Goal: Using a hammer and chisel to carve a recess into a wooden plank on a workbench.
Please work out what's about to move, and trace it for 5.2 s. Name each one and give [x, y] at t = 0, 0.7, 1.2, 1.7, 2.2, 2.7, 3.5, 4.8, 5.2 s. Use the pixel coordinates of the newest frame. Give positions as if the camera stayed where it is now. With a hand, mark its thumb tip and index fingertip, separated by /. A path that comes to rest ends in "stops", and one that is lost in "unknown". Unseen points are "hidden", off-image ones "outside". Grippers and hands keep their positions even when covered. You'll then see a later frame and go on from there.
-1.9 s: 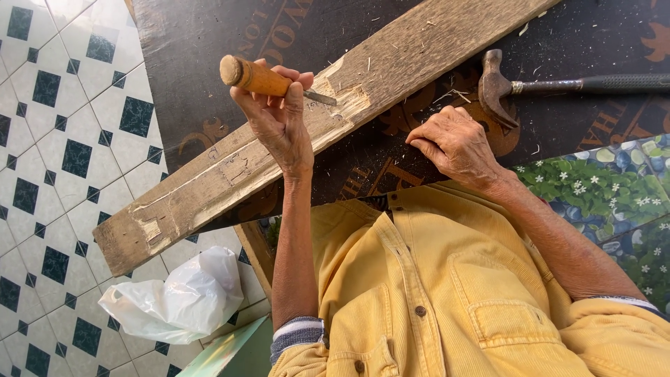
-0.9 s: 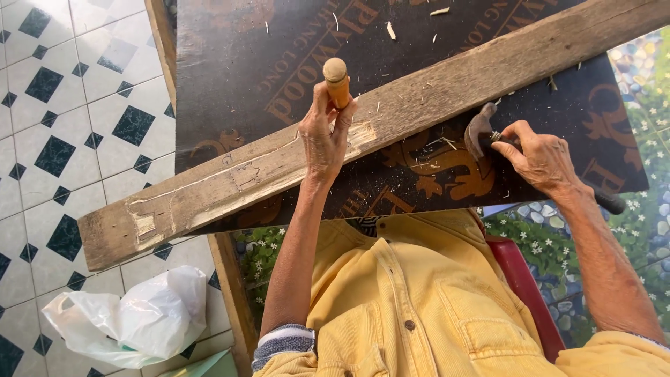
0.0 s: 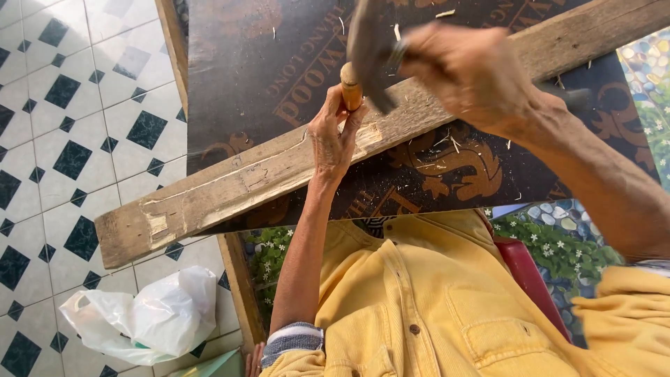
wooden-handled chisel: [354, 96] [350, 100] [350, 97] [349, 95] [307, 102] [292, 126] [295, 111] [331, 133] [328, 137]
claw hammer with black grip: [455, 68] [461, 70] [460, 57] [459, 42] [473, 134] [491, 179] [489, 181] [489, 174] [491, 173]
left hand: [365, 104]/[355, 90] [361, 105]/[354, 96] [362, 103]/[352, 87] [362, 103]/[353, 88] [320, 102]/[312, 90] [299, 120]/[288, 116] [303, 107]/[277, 92] [327, 136]/[334, 111] [330, 135]/[334, 113]

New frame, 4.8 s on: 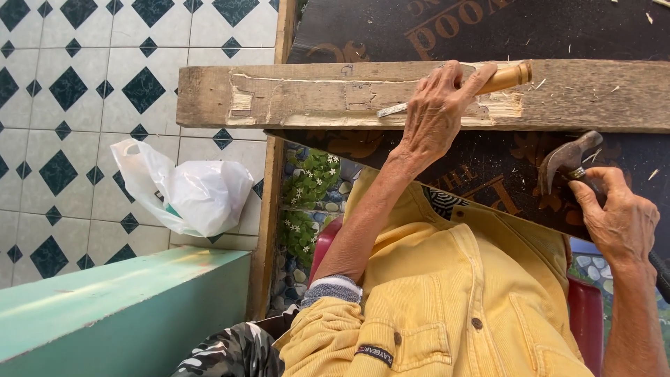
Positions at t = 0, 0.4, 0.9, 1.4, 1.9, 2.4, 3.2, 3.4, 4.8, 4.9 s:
wooden-handled chisel: [466, 87] [454, 90] [480, 77] [445, 55] [451, 59] [453, 57] [431, 65] [437, 67] [548, 164] [547, 164]
left hand: [456, 89]/[488, 62] [456, 89]/[481, 65] [481, 78]/[487, 56] [453, 59]/[431, 36] [459, 64]/[439, 35] [466, 61]/[447, 36] [438, 62]/[415, 43] [447, 68]/[428, 48] [545, 158]/[567, 163] [545, 157]/[562, 163]

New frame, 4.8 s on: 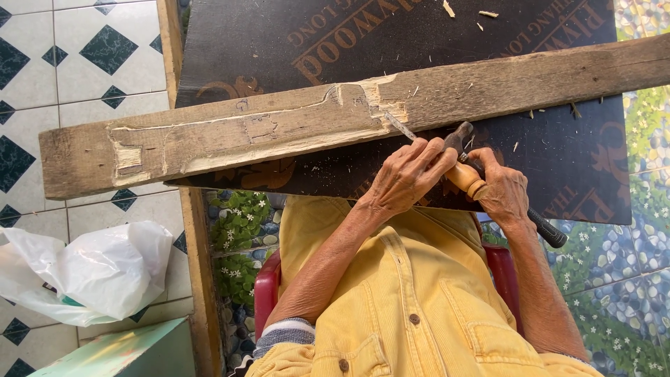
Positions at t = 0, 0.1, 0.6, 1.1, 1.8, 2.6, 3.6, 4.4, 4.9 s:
wooden-handled chisel: [437, 158] [436, 158] [431, 164] [412, 137] [388, 85] [315, 88] stops
claw hammer with black grip: [495, 184] [495, 184] [495, 184] [496, 184] [500, 186] [508, 155] stops
left hand: [433, 153]/[449, 154] [433, 153]/[446, 155] [430, 163]/[442, 161] [413, 132]/[426, 123] [406, 91]/[399, 68] [329, 93]/[334, 73] stops
right hand: [464, 169]/[473, 163] [465, 167]/[472, 161] [462, 167]/[471, 159] [462, 169]/[471, 161] [463, 169]/[469, 164] [473, 156]/[473, 148] [400, 100]/[405, 100] [405, 90]/[410, 92] [401, 105]/[406, 107]

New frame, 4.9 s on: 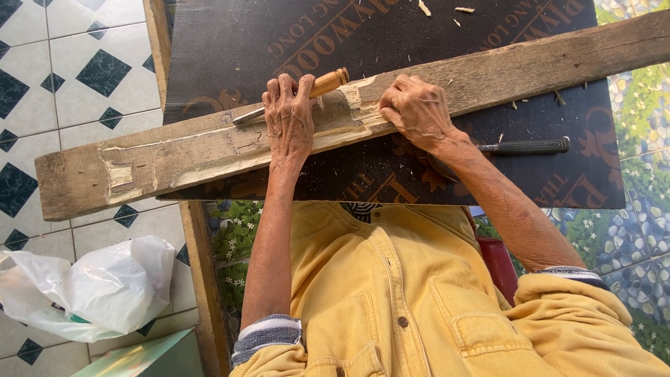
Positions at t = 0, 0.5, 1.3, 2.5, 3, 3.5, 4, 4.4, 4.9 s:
wooden-handled chisel: [294, 96] [294, 96] [293, 97] [295, 99] [360, 59] [378, 60] [383, 61] [383, 62] [390, 61]
left hand: [312, 98]/[310, 86] [312, 98]/[310, 86] [303, 92]/[309, 84] [315, 97]/[312, 85] [371, 67]/[356, 48] [391, 67]/[382, 40] [393, 68]/[386, 39] [392, 68]/[387, 40] [399, 70]/[398, 43]
right hand: [384, 108]/[389, 109] [383, 110]/[389, 110] [381, 109]/[387, 107] [428, 112]/[426, 108] [469, 155]/[469, 142] stops

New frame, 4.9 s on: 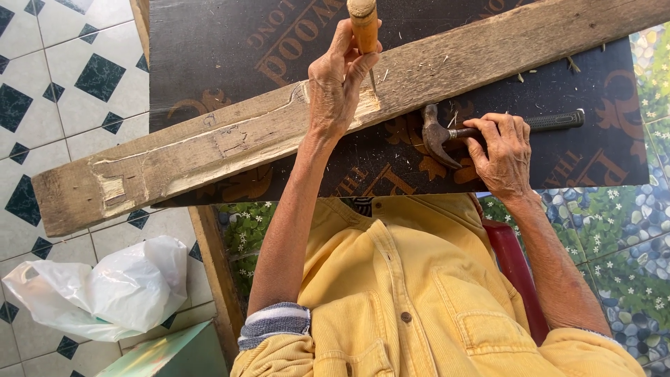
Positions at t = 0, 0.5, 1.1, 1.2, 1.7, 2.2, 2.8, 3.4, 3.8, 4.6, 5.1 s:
left hand: [380, 54]/[375, 24] [379, 54]/[375, 24] [378, 57]/[373, 27] [375, 58]/[371, 28] [367, 62]/[353, 26] [373, 64]/[361, 28] [376, 61]/[368, 36] [382, 62]/[375, 42] stops

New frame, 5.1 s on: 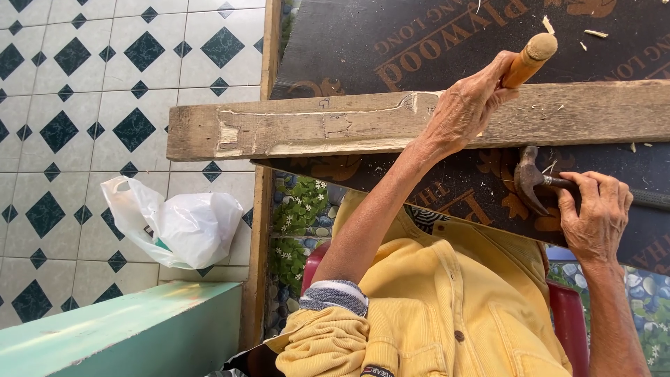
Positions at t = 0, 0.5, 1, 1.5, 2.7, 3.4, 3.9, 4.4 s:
wooden-handled chisel: [509, 83] [511, 84] [510, 83] [508, 83] [510, 79] [513, 75] [521, 82] [521, 76]
claw hammer with black grip: [593, 191] [594, 190] [594, 190] [594, 188] [595, 188] [607, 212] outside outside
left hand: [516, 91]/[518, 74] [517, 92]/[519, 76] [518, 93]/[519, 76] [518, 92]/[522, 67] [518, 86]/[517, 68] [521, 83]/[524, 66] [525, 91]/[534, 69] [527, 90]/[526, 75]
right hand: [563, 189]/[567, 176] [564, 189]/[567, 176] [563, 188]/[568, 176] [566, 188]/[569, 174] [565, 188]/[571, 174] [559, 197]/[572, 193] outside [649, 76]/[639, 71]

